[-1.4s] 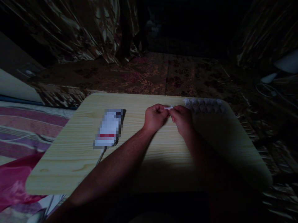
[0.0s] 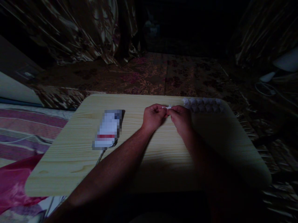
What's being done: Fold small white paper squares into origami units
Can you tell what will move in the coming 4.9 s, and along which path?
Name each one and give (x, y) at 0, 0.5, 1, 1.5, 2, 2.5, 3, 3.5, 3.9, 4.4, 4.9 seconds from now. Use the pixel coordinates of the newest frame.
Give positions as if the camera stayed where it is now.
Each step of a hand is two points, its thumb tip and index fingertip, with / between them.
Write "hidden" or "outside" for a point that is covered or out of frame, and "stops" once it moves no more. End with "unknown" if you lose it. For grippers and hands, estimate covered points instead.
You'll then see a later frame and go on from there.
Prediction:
left hand: (168, 108)/(167, 109) (168, 108)/(167, 110) (169, 111)/(167, 111) (169, 112)/(166, 109) (171, 113)/(166, 107) (172, 115)/(166, 108) (173, 117)/(168, 109) (170, 113)/(167, 106) (166, 107)/(162, 106) (168, 108)/(164, 108) (170, 110)/(166, 112)
right hand: (168, 110)/(168, 112) (170, 107)/(170, 109) (171, 111)/(170, 113) (171, 110)/(170, 111) (170, 110)/(169, 111) (170, 110)/(169, 112) (171, 111)/(170, 113) (173, 105)/(172, 108) stops

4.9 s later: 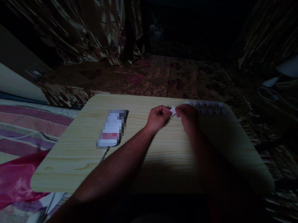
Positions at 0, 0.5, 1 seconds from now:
small folded white paper: (173, 111) (169, 107) (171, 108)

